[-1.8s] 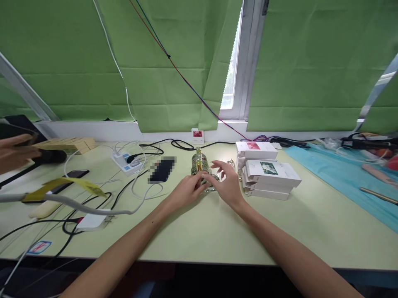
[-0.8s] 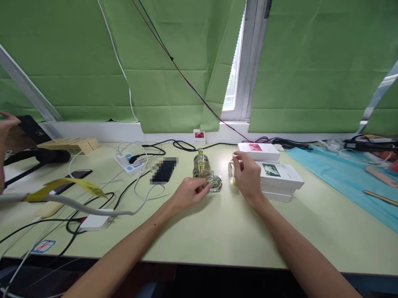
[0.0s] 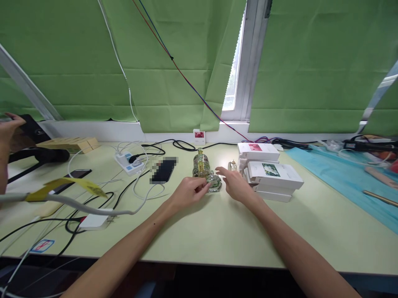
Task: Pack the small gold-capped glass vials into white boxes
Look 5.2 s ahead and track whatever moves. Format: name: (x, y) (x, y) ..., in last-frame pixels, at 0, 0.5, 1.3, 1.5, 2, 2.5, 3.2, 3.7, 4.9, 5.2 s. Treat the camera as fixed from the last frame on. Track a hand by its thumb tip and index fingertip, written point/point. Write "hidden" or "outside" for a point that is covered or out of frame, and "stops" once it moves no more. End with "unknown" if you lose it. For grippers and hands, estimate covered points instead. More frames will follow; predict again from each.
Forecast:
gold spray cap: hidden hidden hidden hidden (222, 168) (216, 165) (214, 169) stops
left hand: (209, 184)/(199, 194) (209, 184)/(199, 195) (208, 182)/(204, 188) (209, 181)/(205, 183) (210, 181)/(206, 179) (210, 182)/(206, 179) stops
right hand: (225, 181)/(214, 173) (225, 182)/(217, 178) (225, 182)/(221, 182) (224, 180)/(221, 182) (224, 168)/(219, 165) (222, 167)/(217, 163) (217, 169)/(212, 166) (216, 171)/(211, 168) (213, 173)/(209, 167) (212, 174)/(210, 164)

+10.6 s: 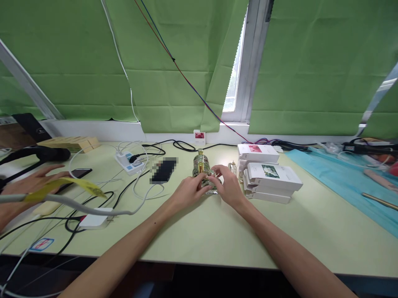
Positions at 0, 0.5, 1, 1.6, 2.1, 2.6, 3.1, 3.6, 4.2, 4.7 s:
left hand: (210, 186)/(209, 183) (211, 187)/(208, 184) (211, 187)/(207, 186) (210, 187)/(206, 186) (210, 187)/(208, 184) (210, 187)/(206, 187) (211, 187)/(205, 187) stops

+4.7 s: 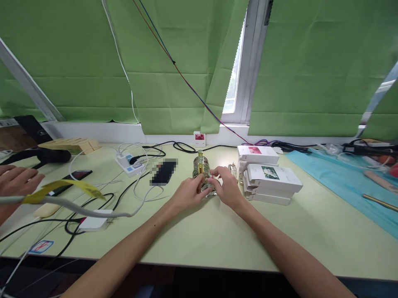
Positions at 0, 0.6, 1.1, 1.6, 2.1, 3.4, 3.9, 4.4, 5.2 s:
round clear glass vial: (211, 187) (211, 187) (211, 190) (211, 190) (209, 188) (205, 186) (203, 184) (202, 182) (201, 179)
gold spray cap: (210, 175) (210, 175) (211, 176) (210, 176) (206, 174) (205, 174) (204, 174) stops
left hand: (211, 189)/(202, 189) (212, 189)/(203, 190) (212, 192)/(204, 196) (212, 195)/(202, 201) (210, 194)/(205, 202) (203, 192)/(190, 195) (205, 189)/(188, 191) (203, 185)/(185, 188) (212, 203)/(201, 208)
right hand: (212, 178)/(211, 178) (209, 178)/(212, 178) (209, 178)/(209, 177) (210, 178)/(206, 174) (212, 177)/(202, 173) (208, 178)/(206, 174) (207, 179)/(205, 174) (210, 177)/(207, 170) (226, 172)/(224, 160)

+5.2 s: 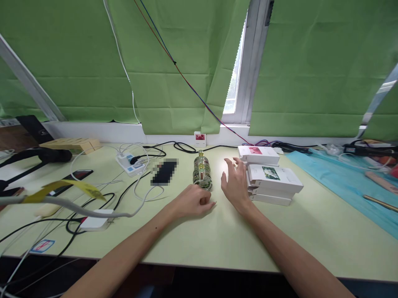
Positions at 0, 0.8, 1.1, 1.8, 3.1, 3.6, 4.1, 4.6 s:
round clear glass vial: hidden (232, 169) (225, 175) (220, 183) (217, 190) stops
left hand: (213, 203)/(202, 208) (213, 202)/(203, 208) (212, 201)/(203, 206) (213, 198)/(202, 204) (212, 191)/(214, 182) (210, 191)/(213, 184) stops
right hand: (227, 173)/(224, 161) (225, 175)/(224, 163) (228, 173)/(222, 163) (223, 173)/(220, 168) (227, 173)/(223, 172) (236, 188)/(232, 183) stops

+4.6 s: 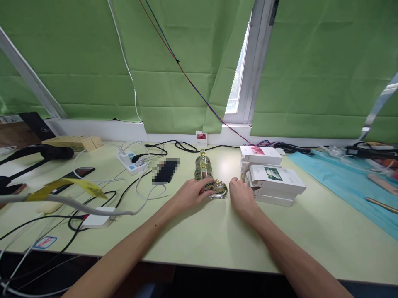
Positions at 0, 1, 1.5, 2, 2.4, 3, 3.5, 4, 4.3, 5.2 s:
gold spray cap: hidden hidden hidden hidden (229, 183) (225, 179) (222, 178) (220, 177) (217, 177) (215, 178)
right hand: (240, 190)/(236, 183) (241, 190)/(234, 187) (237, 189)/(232, 186) (236, 191)/(228, 186) (234, 185)/(228, 181) (227, 173)/(222, 174) (221, 168)/(220, 172) (219, 170)/(218, 172) (217, 172)/(216, 172) (216, 175)/(213, 177)

